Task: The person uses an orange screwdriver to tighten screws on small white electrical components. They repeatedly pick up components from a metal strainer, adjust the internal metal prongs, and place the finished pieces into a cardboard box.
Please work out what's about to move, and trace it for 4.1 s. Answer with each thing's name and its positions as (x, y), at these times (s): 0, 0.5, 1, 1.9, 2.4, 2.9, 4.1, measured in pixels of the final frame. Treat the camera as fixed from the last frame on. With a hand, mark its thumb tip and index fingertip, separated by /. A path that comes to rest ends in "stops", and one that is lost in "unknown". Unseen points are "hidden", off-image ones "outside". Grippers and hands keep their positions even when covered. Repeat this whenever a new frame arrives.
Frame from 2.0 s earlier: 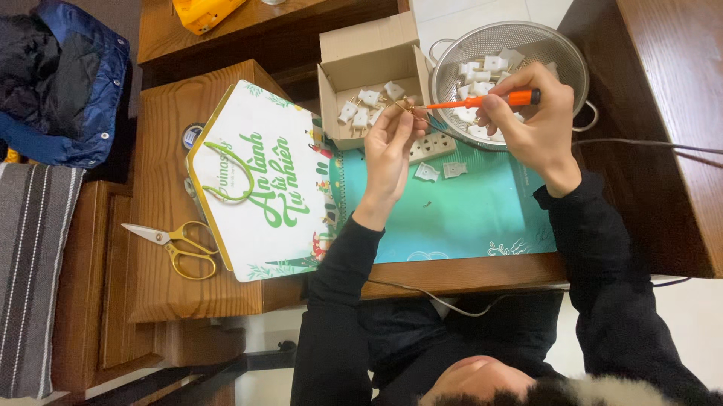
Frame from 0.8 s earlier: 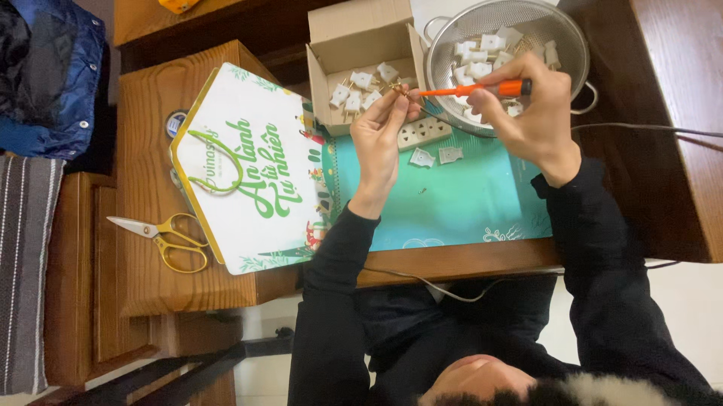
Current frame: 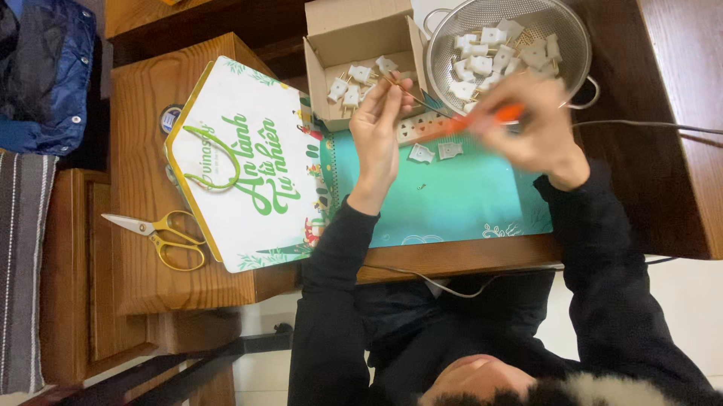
orange screwdriver: (480, 118) (391, 184) (398, 179) stops
grey cord with brass prongs: (404, 90) (397, 87) (379, 89) stops
left hand: (397, 92)/(396, 76) (389, 88)/(389, 70) (358, 84)/(358, 69) (370, 87)/(372, 71) stops
right hand: (467, 121)/(471, 117) (397, 189)/(406, 185) (472, 153)/(461, 162) (442, 213)/(438, 215) (451, 193)/(447, 198) (472, 146)/(451, 150) (473, 139)/(460, 141)

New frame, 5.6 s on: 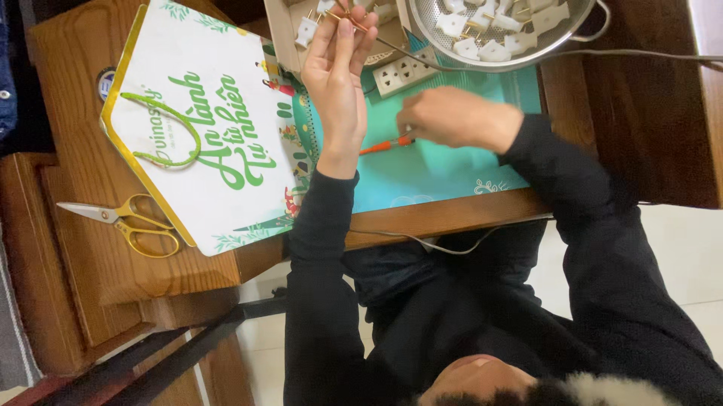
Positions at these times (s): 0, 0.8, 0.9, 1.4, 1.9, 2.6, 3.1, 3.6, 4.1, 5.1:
grey cord with brass prongs: (366, 32) (364, 30) (363, 31) (361, 30) (365, 28) (374, 28) (405, 44) (414, 37) (422, 49) (425, 48)
white plug shell half: hidden hidden hidden (425, 101) (423, 100) (401, 88) (436, 7) (403, 28) (402, 24) (404, 19)
left hand: (346, 27)/(347, 5) (345, 25)/(345, 2) (343, 27)/(341, 1) (336, 27)/outside (359, 28)/outside (368, 29)/(339, 34) (406, 40)/(411, 35) (427, 47)/(426, 37) (421, 47)/(420, 34) (417, 45)/(422, 32)
right hand: (408, 136)/(414, 137) (404, 120)/(409, 124) (439, 99)/(427, 109) (460, 89)/(438, 94) (450, 76)/(448, 88) (407, 91)/(405, 73) (447, 10)/outside (420, 39)/(422, 25) (429, 28)/(428, 23) (435, 23)/(432, 20)

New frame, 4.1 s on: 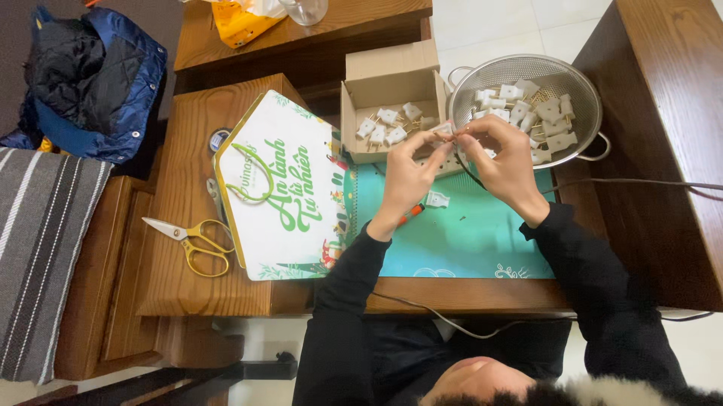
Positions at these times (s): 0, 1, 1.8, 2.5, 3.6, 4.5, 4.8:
left hand: (454, 147)/(454, 138) (451, 145)/(455, 137) (457, 146)/(458, 135) (457, 144)/(459, 132) (446, 140)/(446, 128) (446, 139)/(442, 123) (445, 139)/(440, 121)
right hand: (461, 136)/(461, 132) (465, 133)/(464, 131) (469, 130)/(469, 130) (464, 133)/(465, 128) (451, 150)/(453, 136) (452, 142)/(451, 135) (453, 144)/(452, 135)

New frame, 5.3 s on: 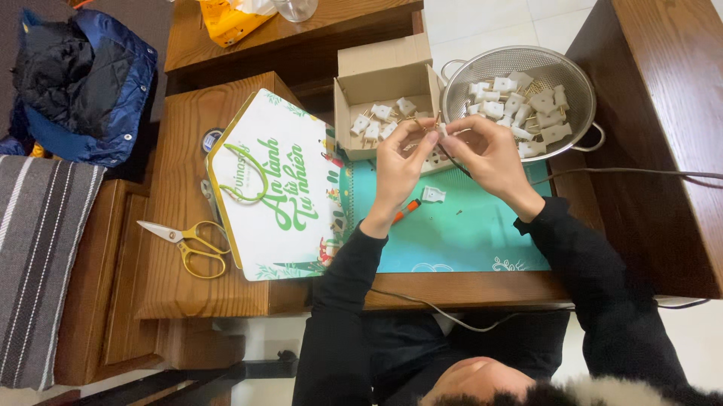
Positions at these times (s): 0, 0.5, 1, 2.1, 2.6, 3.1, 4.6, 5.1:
grey cord with brass prongs: (442, 147) (435, 133) (439, 131) (447, 161) (448, 162) (444, 145) (444, 132) (444, 131)
white plug shell half: (442, 130) (441, 132) (446, 136) (446, 147) (446, 148) (444, 140) (439, 124) (437, 126)
left hand: (437, 135)/(435, 121) (434, 134)/(433, 122) (437, 137)/(437, 123) (440, 146)/(447, 135) (440, 149)/(449, 137) (446, 145)/(451, 131) (442, 135)/(435, 111) (440, 136)/(438, 114)
right hand: (446, 140)/(445, 127) (442, 145)/(446, 120) (444, 143)/(444, 121) (449, 156)/(453, 132) (449, 156)/(454, 133) (448, 147)/(453, 129) (447, 137)/(441, 128) (445, 134)/(443, 131)

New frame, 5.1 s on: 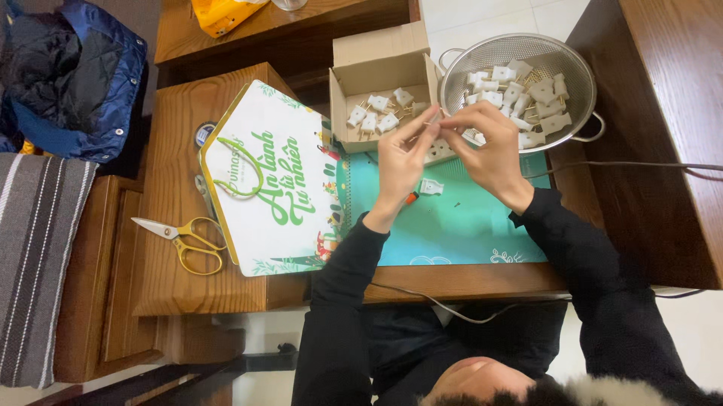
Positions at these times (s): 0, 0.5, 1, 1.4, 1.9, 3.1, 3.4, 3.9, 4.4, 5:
grey cord with brass prongs: (443, 122) (445, 120) (447, 126) (447, 124) (450, 126) (450, 129) (450, 138) (446, 140) (438, 130) (442, 129)
left hand: (439, 128)/(437, 104) (441, 127)/(437, 105) (443, 129)/(437, 107) (452, 134)/(446, 115) (450, 130)/(448, 118) (449, 131)/(448, 118) (447, 130)/(447, 118) (442, 128)/(439, 122) (431, 120)/(432, 112) (437, 124)/(433, 116)
right hand: (444, 125)/(441, 122) (448, 122)/(450, 116) (447, 127)/(448, 119) (453, 124)/(458, 116) (451, 125)/(455, 115) (447, 127)/(453, 119) (442, 129)/(449, 118) (441, 133)/(449, 126) (439, 131)/(442, 129) (444, 135)/(446, 133)

